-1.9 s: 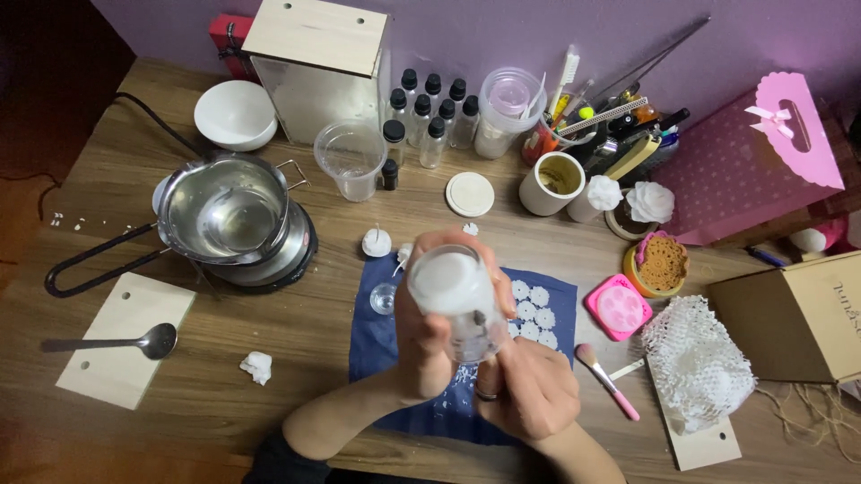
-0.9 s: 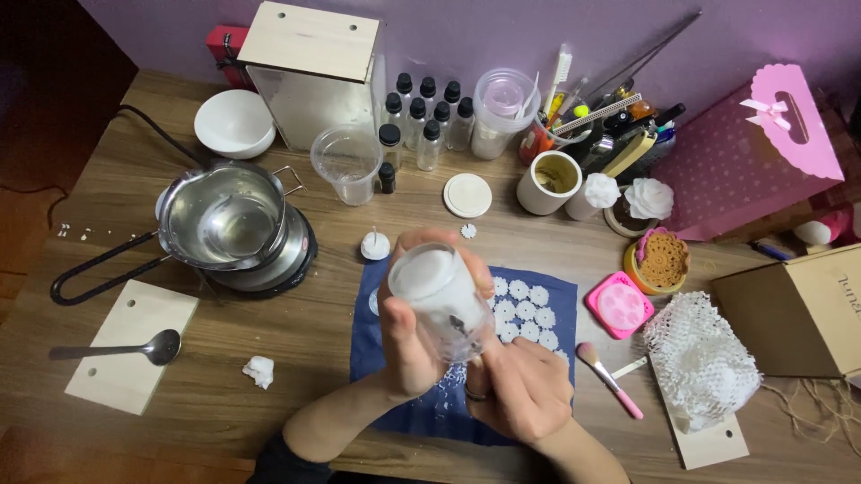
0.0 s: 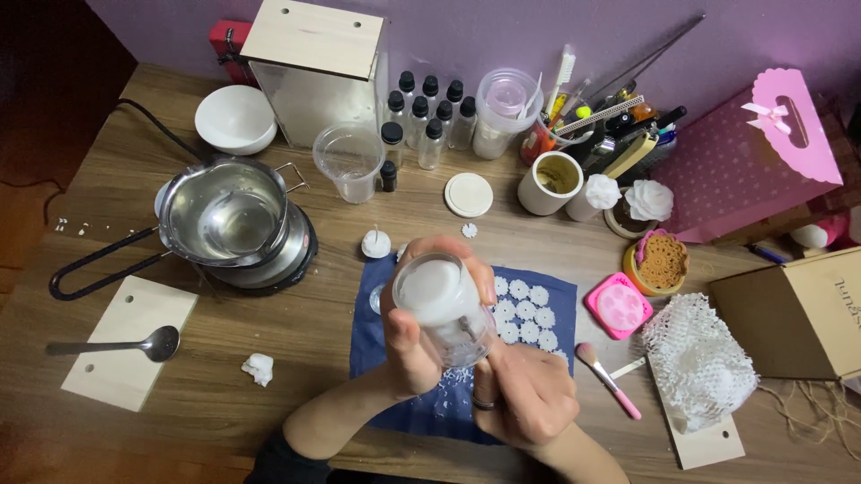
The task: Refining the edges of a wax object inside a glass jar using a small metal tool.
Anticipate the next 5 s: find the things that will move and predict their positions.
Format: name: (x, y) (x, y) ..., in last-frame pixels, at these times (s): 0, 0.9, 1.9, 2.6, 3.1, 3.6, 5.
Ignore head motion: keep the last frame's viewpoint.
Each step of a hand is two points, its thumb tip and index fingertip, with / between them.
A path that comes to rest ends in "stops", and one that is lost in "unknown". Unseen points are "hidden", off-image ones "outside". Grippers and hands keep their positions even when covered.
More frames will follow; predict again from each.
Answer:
glass jar with white wax: (444, 308) (458, 317) (460, 297) (454, 298) (459, 302) (465, 292) (454, 295)
small metal sculpting tool: (478, 346) (492, 360) (485, 335) (469, 340) (479, 348) (489, 331) (488, 339)
left hand: (393, 317)/(467, 261) (423, 337)/(482, 268) (429, 298)/(479, 247) (402, 296)/(475, 250) (418, 314)/(477, 250) (427, 294)/(478, 237) (416, 292)/(484, 236)

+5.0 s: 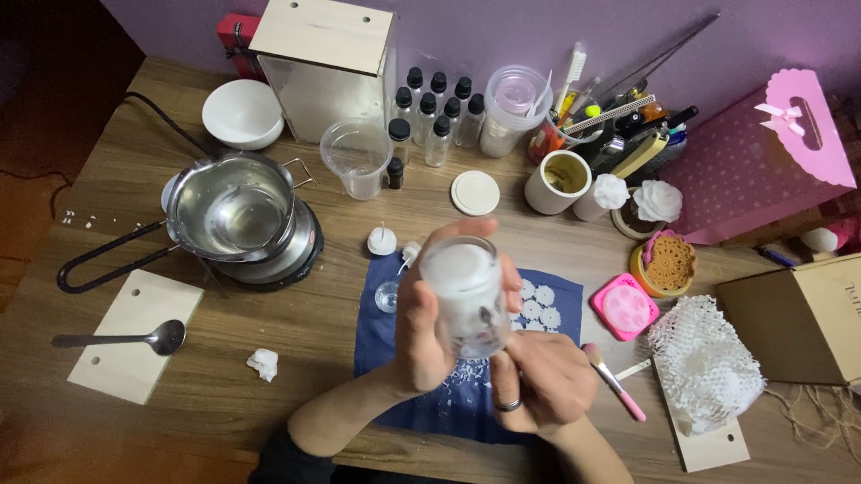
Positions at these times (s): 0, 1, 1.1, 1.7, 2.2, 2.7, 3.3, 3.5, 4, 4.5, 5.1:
glass jar with white wax: (465, 294) (476, 304) (475, 306) (485, 309) (470, 301) (479, 307) (483, 308) (478, 307) (503, 325) (493, 326) (492, 305)
small metal sculpting tool: (496, 339) (498, 347) (497, 351) (493, 360) (488, 347) (489, 354) (489, 356) (493, 355) (501, 372) (498, 372) (510, 345)
left hand: (427, 292)/(495, 235) (438, 310)/(502, 246) (432, 308)/(502, 249) (446, 319)/(515, 257) (440, 315)/(483, 245) (440, 313)/(500, 250) (437, 307)/(503, 259) (433, 311)/(499, 258) (464, 329)/(528, 278) (458, 331)/(522, 274) (454, 310)/(508, 249)
right hand: (500, 353)/(491, 330) (499, 356)/(487, 348) (496, 360)/(484, 358) (488, 364)/(488, 366) (490, 364)/(482, 346) (492, 365)/(484, 362) (488, 358)/(491, 371) (492, 362)/(486, 364) (497, 370)/(501, 381) (500, 381)/(499, 380) (510, 359)/(503, 342)

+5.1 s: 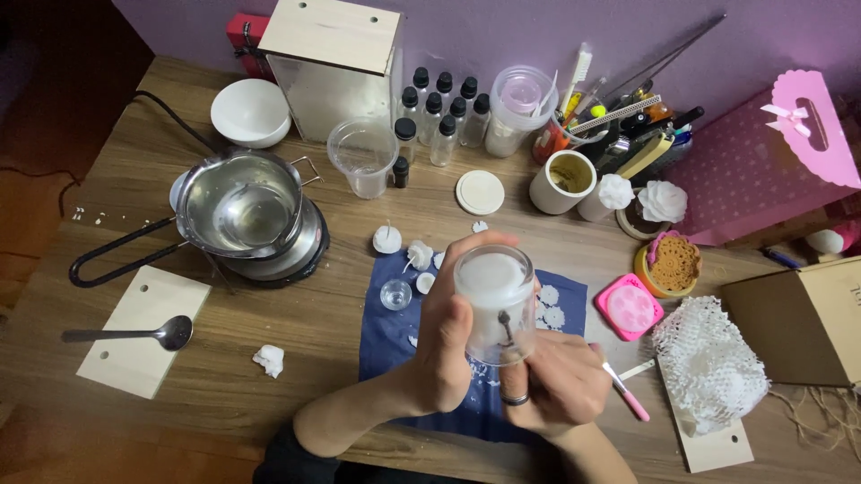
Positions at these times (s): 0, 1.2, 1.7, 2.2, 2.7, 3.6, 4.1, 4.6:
glass jar with white wax: (495, 301) (499, 322) (485, 291) (500, 309) (491, 296) (474, 293) (490, 308) (477, 291)
small metal sculpting tool: (513, 342) (514, 371) (512, 336) (503, 362) (503, 346) (487, 354) (494, 366) (493, 346)
left hand: (458, 305)/(511, 246) (479, 345)/(530, 271) (453, 298)/(509, 247) (471, 322)/(530, 262) (470, 311)/(509, 245) (431, 295)/(496, 245) (455, 317)/(517, 259) (447, 302)/(491, 242)
right hand: (512, 356)/(506, 339) (508, 374)/(508, 371) (510, 348)/(499, 351) (498, 364)/(493, 372) (502, 362)/(492, 347) (490, 363)/(479, 361) (492, 368)/(487, 373) (491, 358)/(488, 336)

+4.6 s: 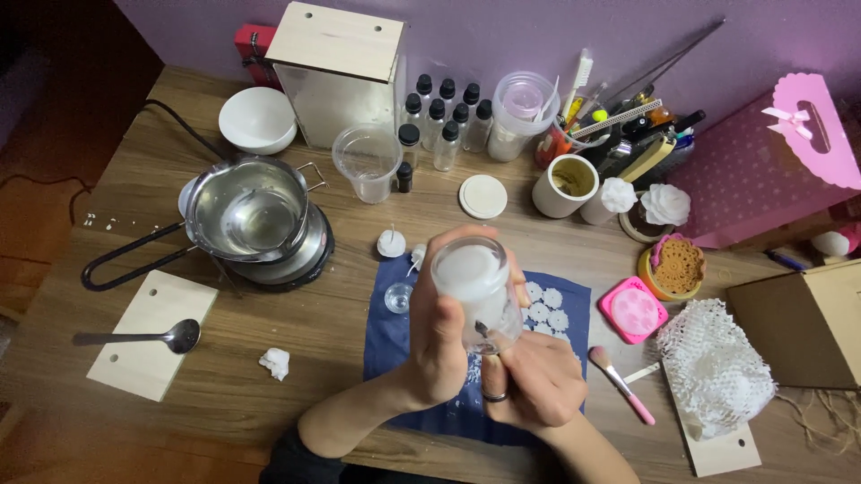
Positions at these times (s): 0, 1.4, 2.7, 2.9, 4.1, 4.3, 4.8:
glass jar with white wax: (476, 292) (471, 293) (508, 310) (497, 292) (520, 310) (517, 312) (509, 303)
small metal sculpting tool: (494, 347) (488, 348) (508, 362) (506, 342) (515, 351) (514, 353) (513, 346)
left hand: (446, 303)/(490, 244) (449, 315)/(477, 241) (490, 326)/(530, 260) (483, 308)/(509, 246) (489, 308)/(549, 273) (486, 310)/(548, 275) (483, 311)/(531, 265)
right hand: (492, 359)/(489, 337) (488, 358)/(478, 347) (507, 365)/(498, 371) (505, 351)/(497, 347) (517, 361)/(509, 387) (514, 362)/(507, 383) (513, 364)/(505, 362)

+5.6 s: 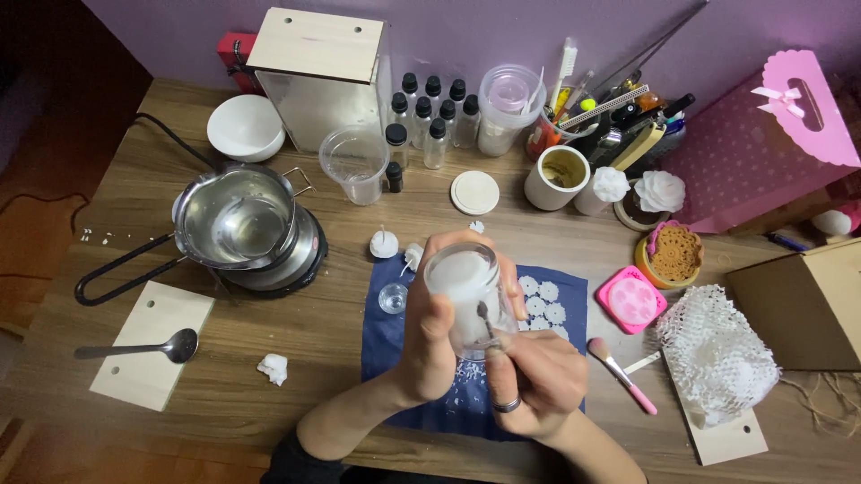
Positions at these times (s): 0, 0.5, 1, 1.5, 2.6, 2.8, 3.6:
glass jar with white wax: (470, 297) (475, 296) (477, 307) (475, 308) (481, 329) (478, 328) (480, 317)
small metal sculpting tool: (491, 333) (492, 334) (497, 341) (497, 341) (499, 374) (498, 375) (496, 357)
left hand: (439, 301)/(486, 257) (433, 282)/(502, 263) (437, 305)/(504, 265) (438, 305)/(500, 268) (439, 333)/(519, 293) (437, 334)/(515, 290) (440, 310)/(513, 279)
right hand: (497, 353)/(485, 336) (497, 360)/(485, 349) (506, 364)/(495, 359) (507, 364)/(494, 358) (502, 388)/(489, 368) (501, 387)/(493, 357) (499, 369)/(490, 366)

